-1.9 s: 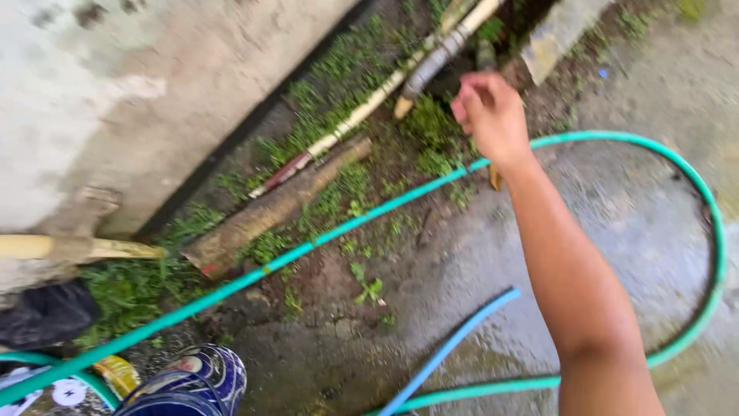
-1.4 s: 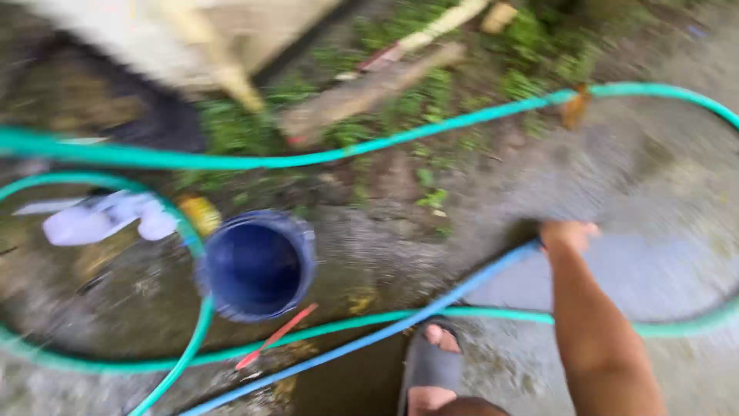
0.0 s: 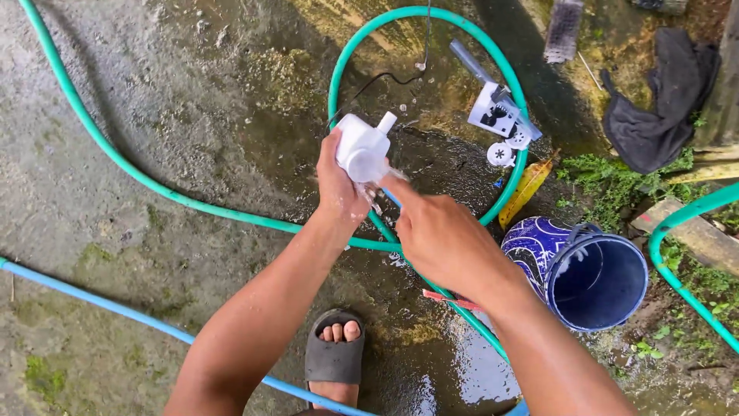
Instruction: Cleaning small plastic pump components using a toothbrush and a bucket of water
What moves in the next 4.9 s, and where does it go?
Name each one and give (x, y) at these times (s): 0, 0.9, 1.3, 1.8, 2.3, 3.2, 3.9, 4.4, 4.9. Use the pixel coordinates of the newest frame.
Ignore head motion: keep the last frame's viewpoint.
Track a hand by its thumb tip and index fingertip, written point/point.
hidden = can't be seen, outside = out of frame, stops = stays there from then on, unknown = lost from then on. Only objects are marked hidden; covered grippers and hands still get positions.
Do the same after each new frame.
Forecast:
white pump body with black cord: (363, 147) (338, 135) (346, 127) (352, 132) (347, 138) (347, 143) (351, 143) stops
blue hose: (277, 385) (271, 395) (479, 406) (531, 408) (533, 390) (532, 374) (537, 380) (549, 393) (559, 407)
left hand: (336, 130)/(366, 137) (337, 116)/(314, 118) (362, 137)/(347, 109) (369, 133)/(349, 115) (359, 137)/(341, 121) (362, 140)/(342, 125) stops
right hand: (404, 218)/(382, 183) (369, 210)/(343, 172) (403, 228)/(382, 187) (503, 212)/(496, 185) (524, 188)/(521, 163) (512, 180)/(505, 151) (519, 179)/(515, 151) (521, 194)/(515, 168) (524, 203)/(520, 170)

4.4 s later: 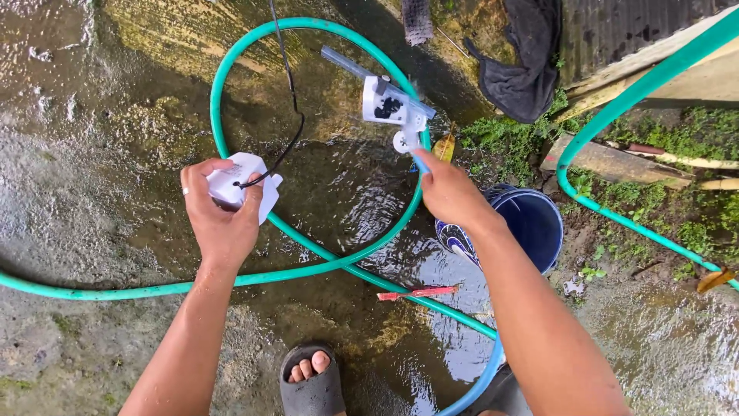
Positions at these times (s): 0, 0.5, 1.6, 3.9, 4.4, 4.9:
white pump body with black cord: (244, 186) (243, 188) (259, 172) hidden hidden (119, 316)
blue hose: (488, 372) (496, 384) (456, 311) (553, 316) stops
left hand: (256, 178)/(228, 170) (254, 178)/(227, 171) (246, 157)/(247, 161) unknown
right hand: (429, 177)/(417, 152) (433, 186)/(421, 154) (330, 256)/(294, 215) outside unknown

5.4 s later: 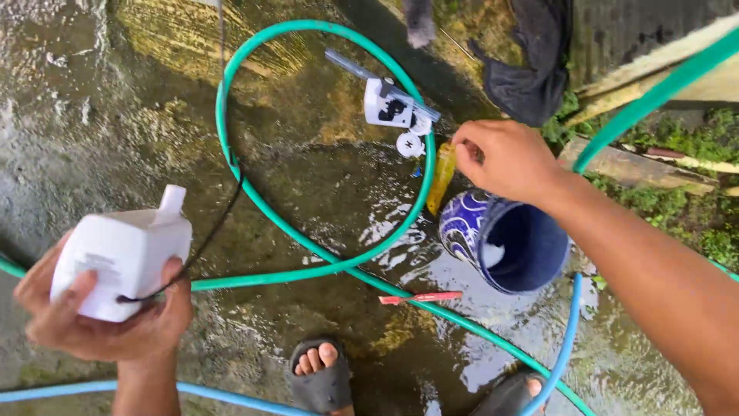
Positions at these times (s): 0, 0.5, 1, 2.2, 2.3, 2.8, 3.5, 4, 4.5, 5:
white pump body with black cord: (121, 260) (189, 214) (229, 197) (307, 231) (309, 231) (312, 233) (288, 233) (298, 228) (302, 216) (314, 212)
white vaned impeller with dark rotor: hidden (389, 88) (394, 107) (299, 271) (295, 269) (304, 258) (288, 249) (298, 245) (303, 232) (320, 232)
thin metal shaft pin: (457, 44) (457, 44) (457, 44) (457, 44) (457, 44) (457, 44) (457, 44) (457, 44) (447, 36) (344, 187)
left hand: (171, 262)/(81, 285) (180, 215)/(150, 209) (206, 193)/(221, 174) (277, 228)/(312, 217) (280, 228)/(307, 222) (279, 227)/(310, 220) (257, 225)/(286, 209) (267, 218)/(296, 205) (274, 207)/(304, 194) (278, 205)/(307, 195)
right hand: (461, 149)/(457, 150) (382, 96)/(383, 79) (402, 116)/(409, 111) (303, 270)/(289, 249) (303, 270)/(293, 251) (302, 264)/(303, 244) (587, 70)/(568, 54) (471, 42)/(470, 46) (460, 48)/(462, 71) (357, 220)/(356, 167)

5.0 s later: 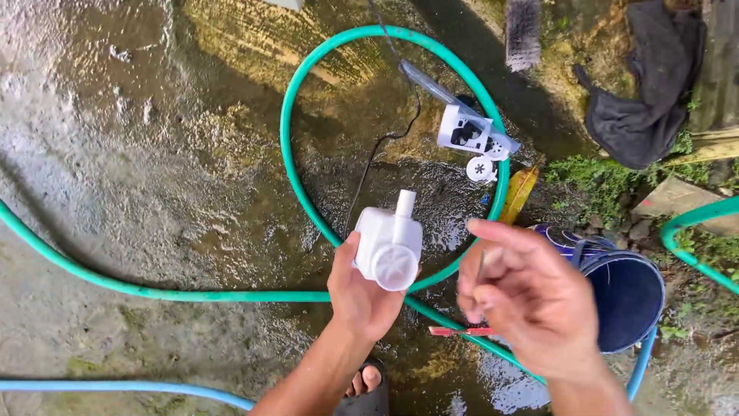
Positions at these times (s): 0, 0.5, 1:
white pump body with black cord: (389, 245) (387, 254) (387, 260)
white vaned impeller with dark rotor: (395, 267) (394, 279) (396, 285)
thin metal shaft pin: (480, 267) (389, 294) (382, 309)
left hand: (353, 234)/(382, 224) (355, 246)/(390, 233) (354, 251)/(397, 238)
right hand: (479, 294)/(476, 229) (412, 298)/(413, 291) (398, 303)/(400, 298)

